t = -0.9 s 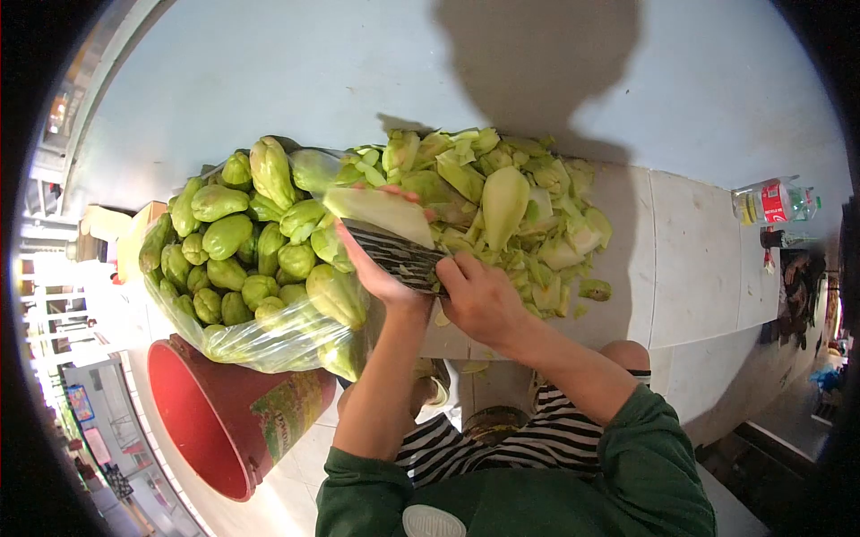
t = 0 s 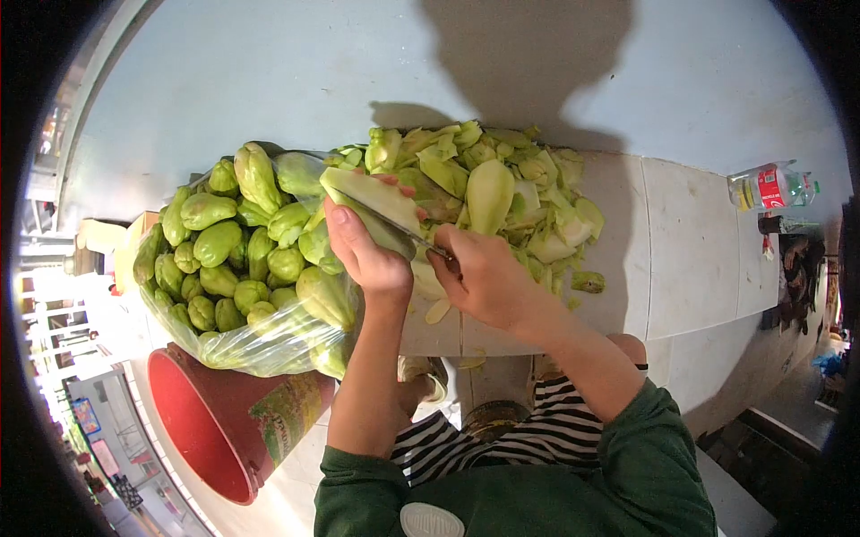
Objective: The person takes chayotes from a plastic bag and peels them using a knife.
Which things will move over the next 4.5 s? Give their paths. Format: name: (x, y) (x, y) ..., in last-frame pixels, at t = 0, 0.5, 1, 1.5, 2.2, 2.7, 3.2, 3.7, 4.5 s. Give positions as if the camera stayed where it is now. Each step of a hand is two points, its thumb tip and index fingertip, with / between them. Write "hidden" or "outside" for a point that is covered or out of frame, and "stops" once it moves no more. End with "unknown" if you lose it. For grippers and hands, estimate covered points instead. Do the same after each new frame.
peeled pale green chayote: (372, 208) (371, 207) (377, 217) (396, 224) (399, 230) (388, 211) (363, 208) (379, 201) (374, 228)
broad dark-bladed knife: (400, 230) (429, 216) (454, 208) (445, 217) (437, 207) (452, 193) (477, 175) (459, 186) (417, 228)
left hand: (333, 210)/(360, 170) (335, 201)/(361, 166) (318, 201)/(372, 170) (341, 199)/(392, 177) (351, 198)/(401, 177) (337, 193)/(382, 167) (372, 205)/(367, 160) (444, 226)/(387, 163) (392, 228)/(382, 186)
right hand: (433, 262)/(444, 249) (450, 246)/(458, 233) (462, 232)/(481, 234) (450, 243)/(474, 248) (437, 239)/(461, 248) (443, 240)/(467, 239) (456, 219)/(479, 218) (453, 242)/(460, 228) (468, 260)/(467, 244)

